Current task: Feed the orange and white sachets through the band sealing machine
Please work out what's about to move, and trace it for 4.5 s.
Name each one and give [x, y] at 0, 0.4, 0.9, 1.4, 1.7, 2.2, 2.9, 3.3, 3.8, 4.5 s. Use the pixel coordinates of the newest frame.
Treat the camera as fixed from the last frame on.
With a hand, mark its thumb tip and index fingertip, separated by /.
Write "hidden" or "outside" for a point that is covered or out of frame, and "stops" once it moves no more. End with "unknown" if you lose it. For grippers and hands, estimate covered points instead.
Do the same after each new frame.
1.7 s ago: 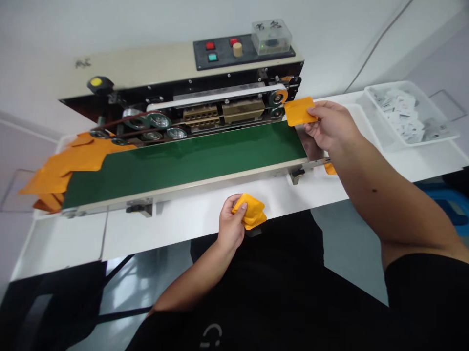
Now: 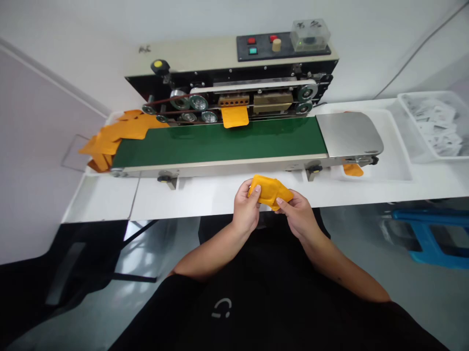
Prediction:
orange sachet: [281, 198] [300, 180] [331, 149] [333, 107] [321, 106] [295, 110] stops
orange sachet: [265, 189] [248, 187] [247, 188] [247, 189] [246, 188] [245, 188] [267, 190] [277, 186] [282, 203] [318, 85]
left hand: [260, 185]/[257, 181] [243, 184]/[241, 180] [243, 184]/[241, 181] [243, 184]/[241, 181] [242, 183]/[240, 180] [240, 182]/[239, 181] [257, 187]/[261, 183] [265, 192]/[265, 187] [273, 199]/[277, 196] [262, 193]/[265, 190]
right hand: [275, 198]/[276, 198] [299, 184]/[305, 179] [336, 149]/[342, 149] [337, 116]/[342, 110] [325, 113]/[330, 106] [319, 112]/[326, 108] [269, 197]/[270, 192] [279, 191]/[282, 192] [284, 201]/[276, 186] [333, 115]/[339, 106]

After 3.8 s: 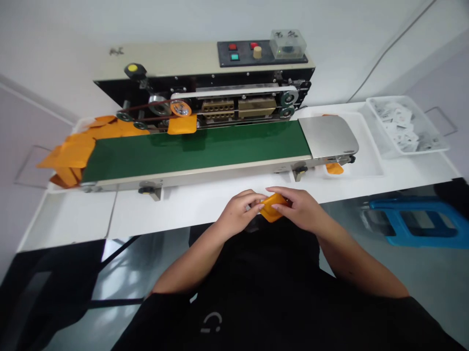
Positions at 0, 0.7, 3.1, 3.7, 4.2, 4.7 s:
orange sachet: [273, 207] [301, 99] [174, 129] [174, 129] [174, 129] hidden
orange sachet: hidden hidden [359, 148] [378, 143] [391, 137] [302, 201]
orange sachet: hidden hidden hidden [362, 152] [373, 145] [280, 211]
left hand: [264, 204]/[268, 200] [253, 198]/[256, 194] [251, 201]/[253, 201] [251, 201]/[253, 202] [253, 201]/[254, 201] [289, 218]/[285, 214]
right hand: [275, 204]/[266, 190] [315, 119]/[319, 111] [341, 155]/[344, 151] [364, 150]/[370, 141] [377, 143]/[383, 138] [304, 209]/[302, 202]

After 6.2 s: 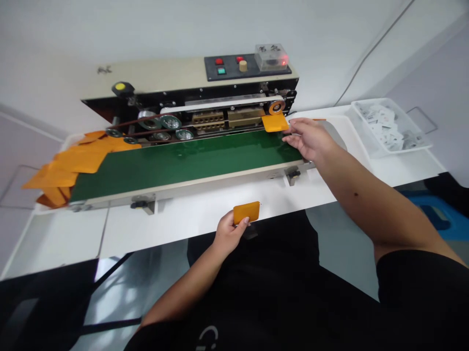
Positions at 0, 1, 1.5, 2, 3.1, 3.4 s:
orange sachet: [276, 122] [220, 130] [220, 130] [220, 130] hidden hidden
orange sachet: [246, 212] [269, 206] [297, 184] [319, 144] [283, 118] [268, 122]
left hand: [248, 217]/[248, 218] [270, 215]/[268, 214] [264, 215]/[264, 210] [255, 216]/[256, 215] [248, 212]/[249, 212] [248, 212]/[250, 212]
right hand: [286, 123]/[292, 122] [276, 214]/[275, 217] [301, 193]/[299, 194] [319, 153]/[324, 152] [295, 121]/[297, 122] [308, 130]/[309, 128]

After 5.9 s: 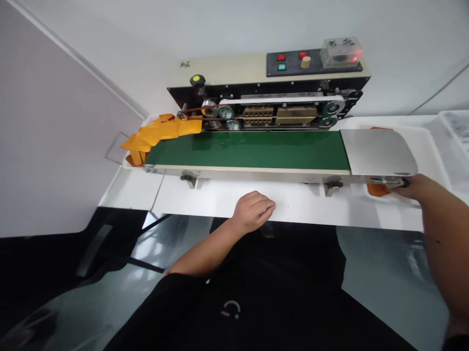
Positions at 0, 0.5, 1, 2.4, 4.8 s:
orange sachet: hidden hidden hidden [336, 204] [255, 119]
left hand: [273, 207]/[276, 208] [272, 210]/[276, 210] [272, 212]/[276, 211] [325, 204]/[314, 208] [275, 210]/[276, 211]

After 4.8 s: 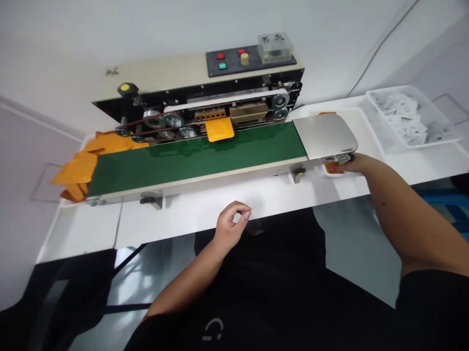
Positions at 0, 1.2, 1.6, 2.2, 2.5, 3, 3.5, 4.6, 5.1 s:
bunch of orange sachets: hidden hidden hidden hidden [410, 115] [374, 177] [276, 192] [228, 204] [240, 217]
orange sachet: hidden hidden hidden hidden hidden hidden hidden [266, 193] [309, 127]
left hand: [249, 212]/[250, 212] [256, 213]/[256, 215] [259, 213]/[261, 216] [277, 208]/[278, 211] [323, 186]/[320, 183] [355, 140]/[343, 137] [274, 201]/[269, 186] [226, 203]/[228, 196] [236, 211]/[235, 207]

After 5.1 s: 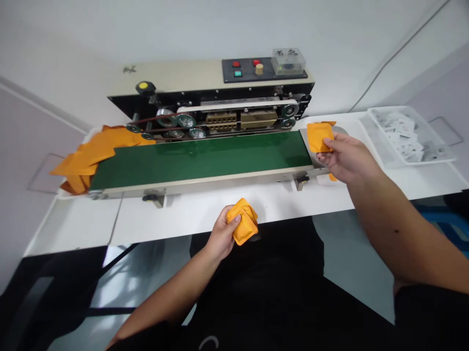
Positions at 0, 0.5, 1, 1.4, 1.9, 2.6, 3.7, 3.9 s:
bunch of orange sachets: [243, 220] [239, 219] [239, 218] [243, 209] [259, 199] [256, 193] [245, 197] [243, 196]
orange sachet: [320, 137] [305, 122] [284, 125] [140, 137] stops
orange sachet: hidden hidden hidden hidden hidden [269, 200] [310, 124] [304, 124]
left hand: [240, 214]/[238, 210] [238, 213]/[235, 209] [237, 212]/[234, 208] [242, 204]/[235, 194] [259, 196]/[253, 193] [258, 194]/[247, 192] [241, 196]/[235, 191] [240, 194]/[233, 191]
right hand: [320, 140]/[321, 138] [307, 127]/[311, 127] [297, 127]/[301, 129] [275, 205]/[276, 194] [272, 202]/[275, 196] [267, 208]/[274, 195] [315, 130]/[316, 131] [309, 131]/[311, 131]

